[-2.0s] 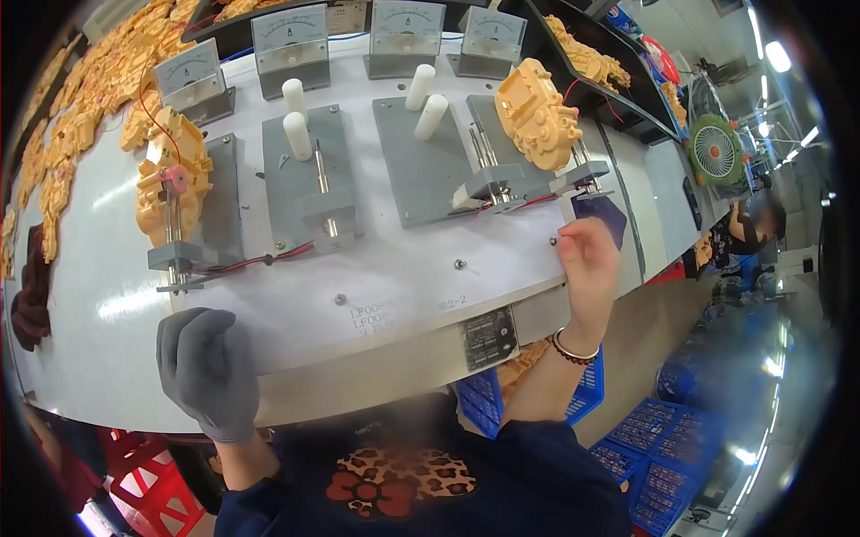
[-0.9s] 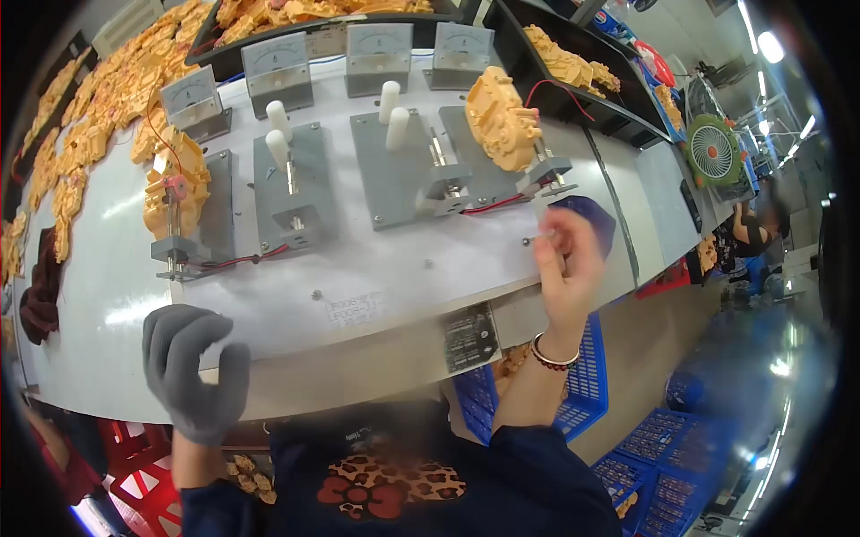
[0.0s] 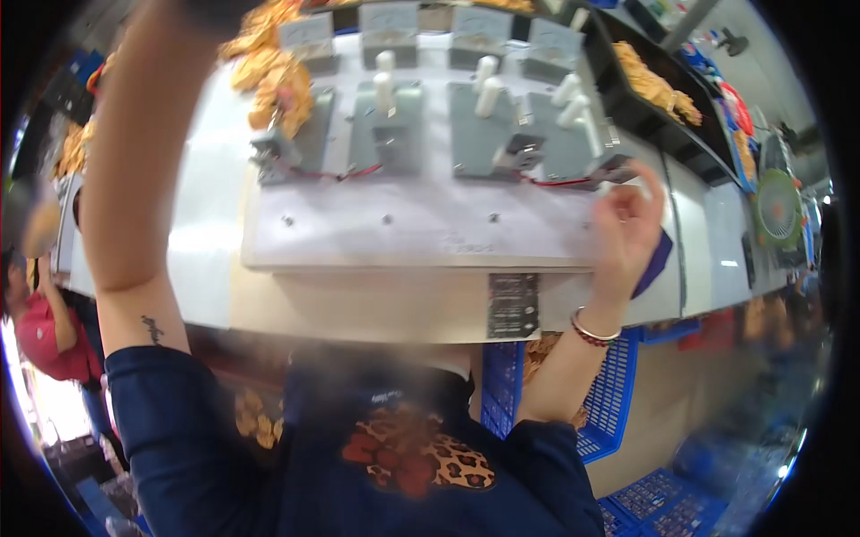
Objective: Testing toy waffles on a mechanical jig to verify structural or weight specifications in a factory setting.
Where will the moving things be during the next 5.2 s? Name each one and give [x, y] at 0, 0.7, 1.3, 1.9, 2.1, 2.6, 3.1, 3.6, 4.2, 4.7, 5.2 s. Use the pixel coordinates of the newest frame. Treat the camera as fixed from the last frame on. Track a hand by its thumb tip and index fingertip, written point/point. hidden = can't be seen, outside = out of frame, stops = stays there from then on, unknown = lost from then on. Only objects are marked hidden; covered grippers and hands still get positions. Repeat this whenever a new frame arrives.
left hand: outside [263, 385]/[258, 381] [113, 316]/[114, 305] [295, 229]/[287, 238] [281, 231]/[279, 227] [276, 235]/[277, 228] [275, 236]/[274, 222] [271, 229]/[276, 216] [275, 234]/[276, 216] [274, 220]/[275, 212] [283, 215]/[273, 214]
right hand: [598, 206]/[628, 168] [545, 290]/[579, 237] [426, 291]/[437, 253] [355, 246]/[353, 234] [352, 248]/[351, 238] [347, 247]/[353, 237] [348, 248]/[353, 238] [347, 244]/[348, 233] [347, 245]/[348, 233] [329, 251]/[344, 241] [323, 253]/[336, 241]

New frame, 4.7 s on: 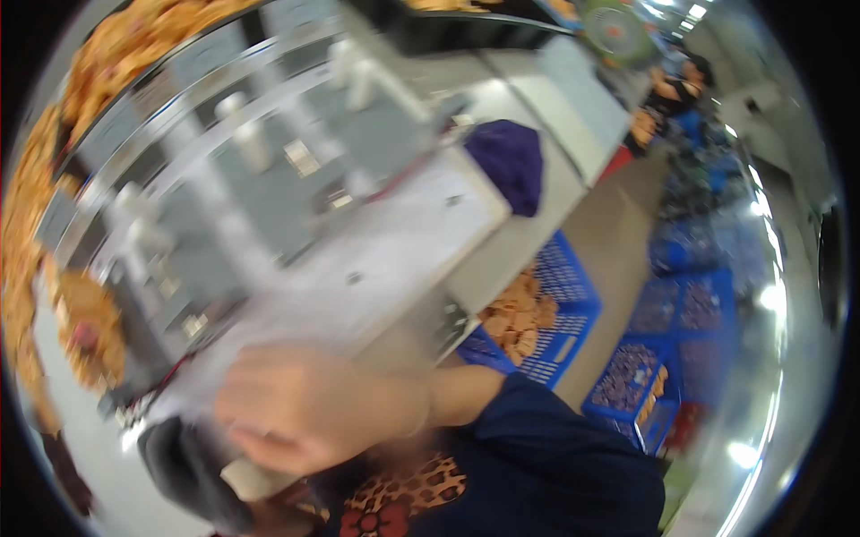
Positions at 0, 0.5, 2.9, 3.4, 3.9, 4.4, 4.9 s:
right hand: [248, 435]/[251, 420] [246, 439]/[245, 422] [251, 430]/[258, 419] [252, 429]/[255, 419] [252, 428]/[253, 417] [222, 465]/[146, 405] [232, 478]/[146, 431]

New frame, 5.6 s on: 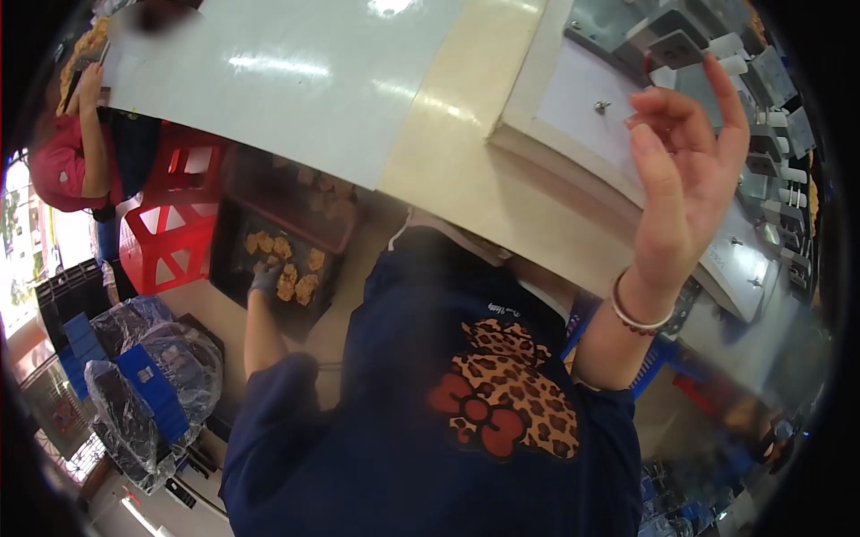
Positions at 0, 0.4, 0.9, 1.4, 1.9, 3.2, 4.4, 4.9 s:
left hand: [282, 266]/[276, 266] [257, 277]/[252, 283] [152, 95]/[126, 99] outside outside outside outside unknown
right hand: [646, 127]/[694, 61] [649, 132]/[693, 66] [613, 147]/[694, 55] [598, 157]/[661, 56] [601, 149]/[664, 50] [609, 168]/[650, 69] [575, 145]/[683, 59] [698, 182]/[746, 143]

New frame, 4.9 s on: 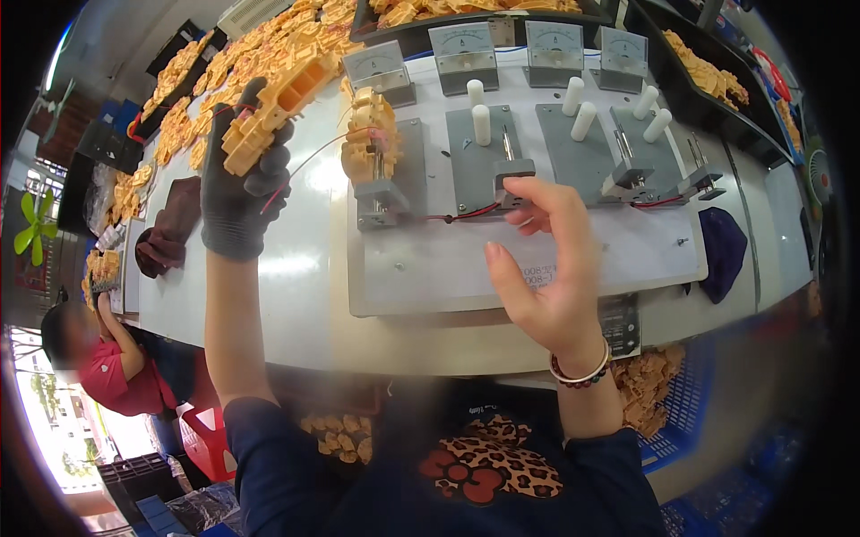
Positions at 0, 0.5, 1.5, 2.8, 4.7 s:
orange plastic gearbox with red wire: [275, 110] [460, 89] [482, 117] stops
orange plastic gearbox with red wire: hidden hidden hidden [271, 159] [596, 123]
left hand: [219, 114]/[258, 82] [481, 59]/[466, 62] [373, 102]/[359, 74] [237, 162]/[291, 86] [223, 42]/[245, 34]
right hand: [496, 255]/[511, 184] [493, 281]/[504, 222] [494, 269]/[573, 162] [624, 253]/[638, 209] [686, 222]/[722, 191]

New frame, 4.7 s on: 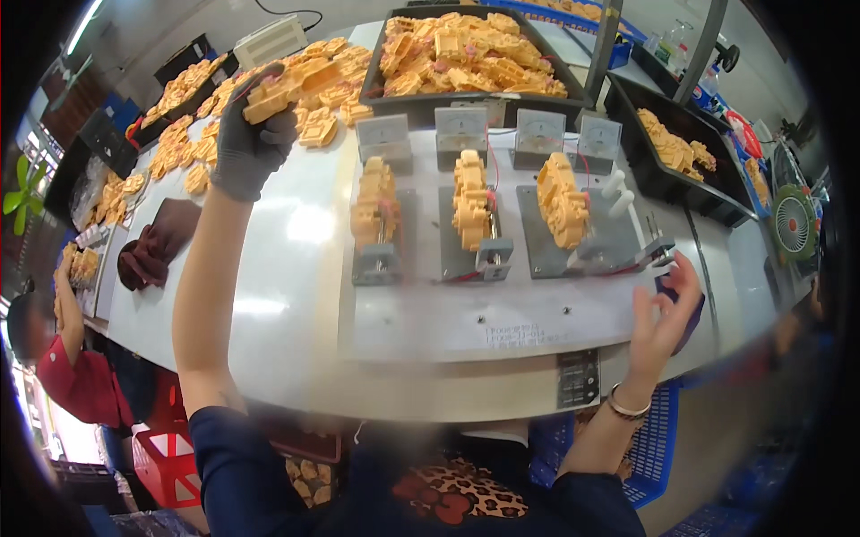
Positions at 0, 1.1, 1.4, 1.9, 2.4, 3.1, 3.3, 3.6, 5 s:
orange plastic gearbox with red wire: [289, 91] [621, 218] [627, 203] stops
left hand: [251, 77]/[272, 75] [626, 209]/[633, 202] [567, 320]/[603, 284] [372, 316]/[363, 318] [484, 323]/[482, 317] [436, 331]/[430, 327] [402, 315]/[397, 309] stops
right hand: [642, 286]/[675, 257] [640, 286]/[658, 261] [637, 290]/[652, 277] [629, 297]/[639, 303] [555, 306]/[566, 305] [587, 305]/[598, 302] [580, 305]/[590, 298] [577, 306]/[586, 299] [573, 300]/[583, 296]

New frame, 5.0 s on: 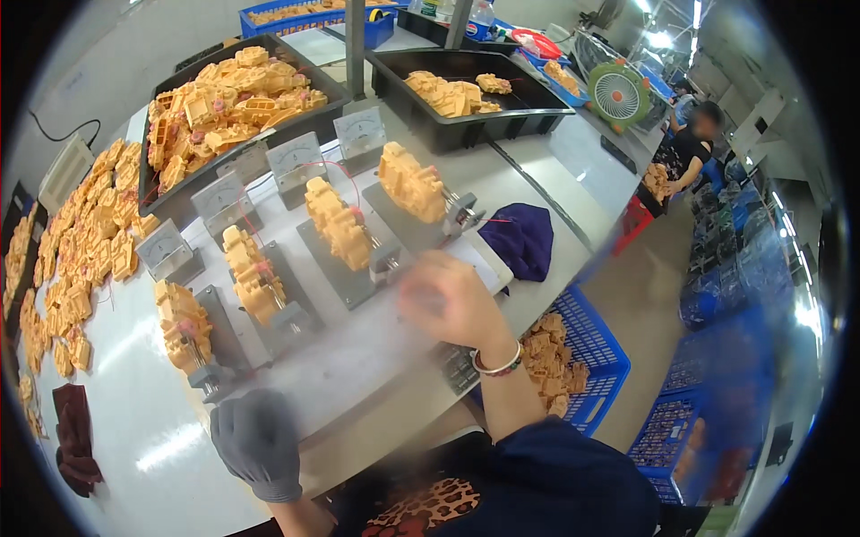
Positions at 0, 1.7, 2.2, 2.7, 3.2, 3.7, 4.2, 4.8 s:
left hand: [269, 402]/[264, 402] [276, 414]/[266, 405] [279, 415]/[267, 405] [273, 411]/[265, 406] [251, 423]/[239, 415] [329, 374]/[316, 372] [268, 424]/[256, 422] [258, 417]/[245, 418]

